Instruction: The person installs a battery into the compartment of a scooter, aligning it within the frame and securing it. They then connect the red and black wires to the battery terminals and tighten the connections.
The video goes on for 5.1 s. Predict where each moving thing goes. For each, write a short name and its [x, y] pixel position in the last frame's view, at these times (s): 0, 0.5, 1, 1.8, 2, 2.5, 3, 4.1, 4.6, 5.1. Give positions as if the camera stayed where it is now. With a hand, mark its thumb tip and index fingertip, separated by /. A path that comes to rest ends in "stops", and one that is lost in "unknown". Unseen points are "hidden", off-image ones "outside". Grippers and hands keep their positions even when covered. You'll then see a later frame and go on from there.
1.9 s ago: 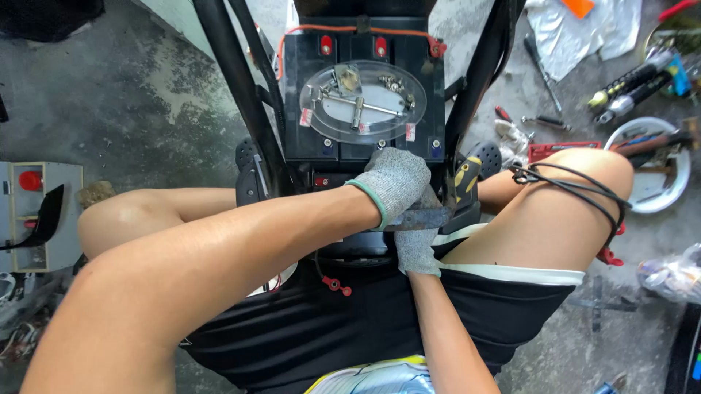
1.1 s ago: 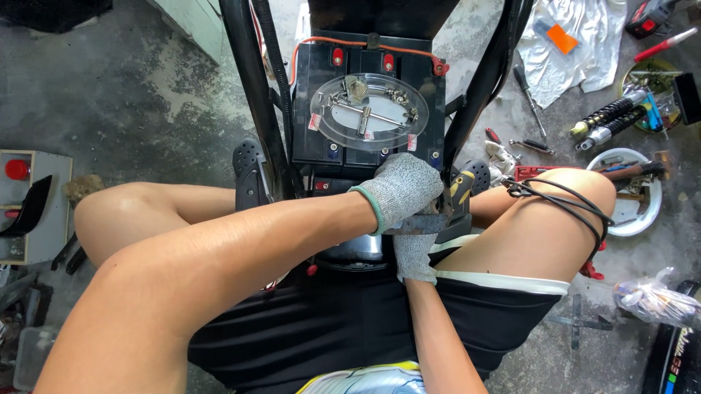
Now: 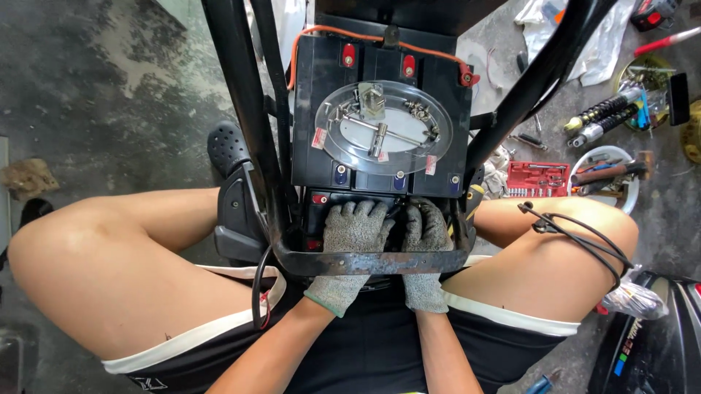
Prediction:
black jumper cable with red terminal cap: [392, 212] [398, 211] [402, 209] [394, 223] [395, 221] [396, 212] [393, 217] [310, 310] [361, 244] [371, 240]
left hand: [388, 224]/[382, 207] [389, 211]/[391, 196] [390, 207]/[397, 189] [401, 213]/[398, 207] [399, 218]/[396, 209] [395, 210]/[395, 206] [396, 221]/[393, 209] [394, 221]/[392, 215] [405, 220]/[397, 216] [400, 216]/[400, 214]
right hand: [411, 215]/[415, 203] [404, 223]/[416, 207] [409, 225]/[421, 212] [410, 245]/[419, 225] [408, 239]/[419, 217] [420, 241]/[420, 229] [398, 236]/[400, 217] [393, 239]/[412, 213] [396, 235]/[408, 211] [411, 216]/[412, 203]

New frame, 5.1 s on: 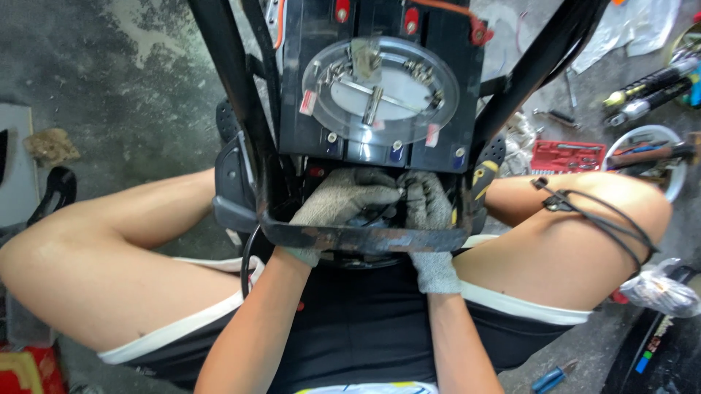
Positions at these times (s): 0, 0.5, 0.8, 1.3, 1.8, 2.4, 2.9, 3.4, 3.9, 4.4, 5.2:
black jumper cable with red terminal cap: [367, 219] [301, 274] [317, 278] [308, 300] [310, 303] [317, 306] [313, 304] [312, 304] [311, 305] [313, 301] [306, 301]
left hand: [395, 194]/[397, 192] [384, 172]/[391, 180] [379, 168]/[392, 178] [388, 202]/[393, 192] [388, 203]/[390, 190] [396, 215]/[395, 195] [393, 202]/[390, 189] [394, 208]/[399, 198] [390, 222]/[396, 196] [394, 236]/[395, 196] [392, 210]/[393, 193]
right hand: [412, 194]/[415, 181] [413, 214]/[416, 197] [322, 323]/[336, 311] [407, 234]/[412, 218] [402, 223]/[411, 199] [409, 222]/[415, 199] [416, 218]/[435, 197] [410, 220]/[429, 201] [407, 220]/[428, 200] [410, 214]/[429, 195] [411, 221]/[426, 205]

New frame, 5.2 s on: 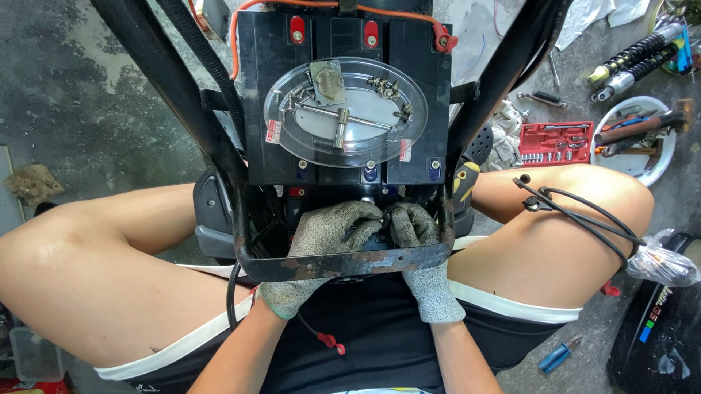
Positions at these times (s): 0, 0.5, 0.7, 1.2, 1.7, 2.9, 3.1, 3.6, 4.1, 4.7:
black jumper cable with red terminal cap: [305, 322] [303, 323] [303, 322] [307, 294] [308, 291] [313, 299] [311, 299] [316, 310] stops
left hand: [378, 229]/[377, 211] [369, 240]/[379, 214] [370, 243]/[380, 211] [372, 235]/[380, 255] [358, 218]/[356, 222] [365, 222]/[359, 221] [365, 221]/[359, 222] [365, 218]/[360, 204] [357, 211]/[358, 197] [359, 214]/[360, 198]
right hand: [404, 226]/[418, 208] [403, 226]/[419, 205] [403, 225]/[415, 206] [399, 227]/[411, 207] [391, 231]/[398, 211] [405, 231]/[408, 212] [397, 230]/[406, 211] [395, 224]/[407, 207] [390, 221]/[400, 202] [381, 218]/[383, 195]

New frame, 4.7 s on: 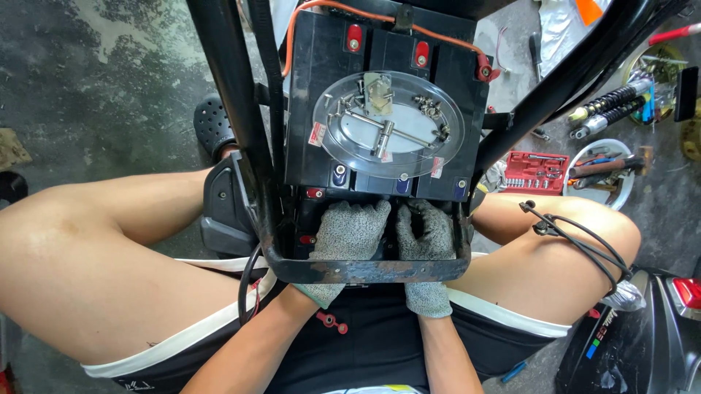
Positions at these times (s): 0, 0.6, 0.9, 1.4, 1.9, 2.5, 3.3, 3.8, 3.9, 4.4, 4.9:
left hand: [378, 223]/[381, 208] [395, 228]/[403, 200] [415, 226]/[405, 214] [418, 224]/[413, 203] [408, 222]/[411, 203] [407, 227]/[414, 212] [417, 229]/[408, 213] [418, 222]/[406, 210] [414, 223]/[409, 209] [415, 219]/[406, 210] [408, 225]/[417, 206]
right hand: [397, 229]/[403, 206] [391, 226]/[407, 206] [394, 226]/[410, 207] [401, 258]/[416, 240] [412, 271]/[426, 254] [410, 265]/[422, 246] [409, 262]/[421, 244] [409, 264]/[421, 245] [409, 264]/[421, 245] [408, 271]/[420, 251] [395, 228]/[411, 200]

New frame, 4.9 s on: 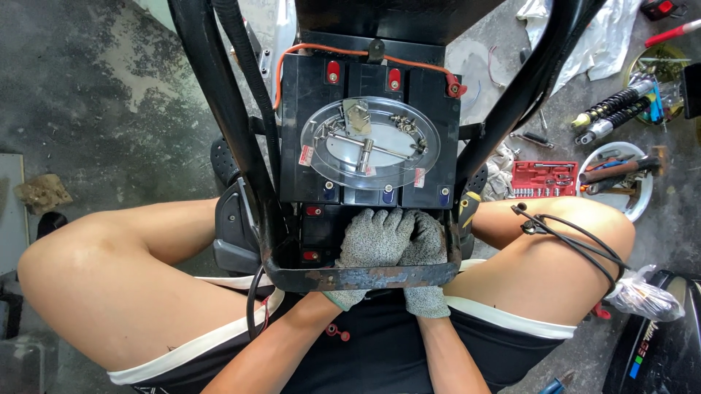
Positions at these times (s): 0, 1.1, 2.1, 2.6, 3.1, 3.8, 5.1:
black jumper cable with red terminal cap: [332, 328] [363, 262] [330, 228] [334, 225] [327, 233] [331, 237] [331, 223]
left hand: [401, 234]/[407, 216] [371, 386]/[384, 369] [297, 345]/[300, 337] [301, 340]/[306, 334] [303, 302]/[273, 271] [282, 267]/[277, 263] [300, 236]/[298, 249]
right hand: [390, 238]/[402, 211] [461, 324]/[460, 307] [362, 264]/[364, 229] [371, 230]/[362, 241] [378, 266]/[382, 242] [409, 250]/[425, 223] [351, 256]/[353, 217]

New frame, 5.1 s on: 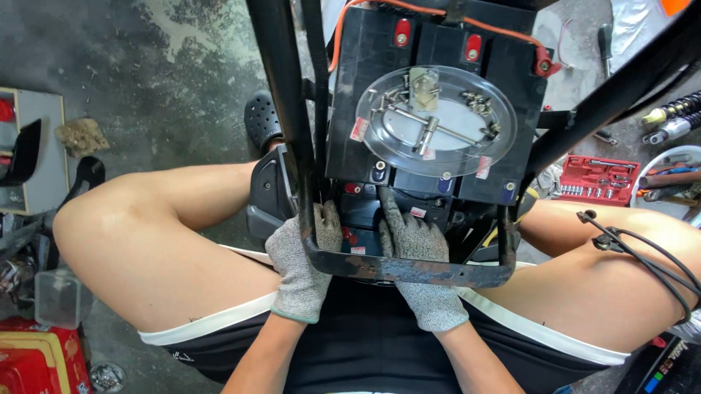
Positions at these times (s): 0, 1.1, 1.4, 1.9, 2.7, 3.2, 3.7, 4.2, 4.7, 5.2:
black jumper cable with red terminal cap: [367, 197] [383, 188] [382, 190] [360, 207] [356, 207] [359, 209] [357, 207] [373, 182] [349, 188] [346, 194]
left hand: [331, 207]/[327, 221] [339, 220]/[325, 220] [335, 230]/[323, 219] [341, 233]/[328, 225] [336, 227]/[325, 225] [344, 220]/[332, 228] [339, 204]/[326, 220] [336, 205]/[318, 217] [344, 210]/[316, 197] [330, 206]/[313, 203]
right hand: [382, 234]/[389, 192] [413, 235]/[434, 201] [434, 215]/[452, 207] [437, 202]/[451, 196] [410, 269]/[411, 264] [412, 232]/[419, 219] [391, 224]/[387, 188] [387, 210]/[388, 186] [390, 208]/[383, 178] [374, 230]/[389, 179]

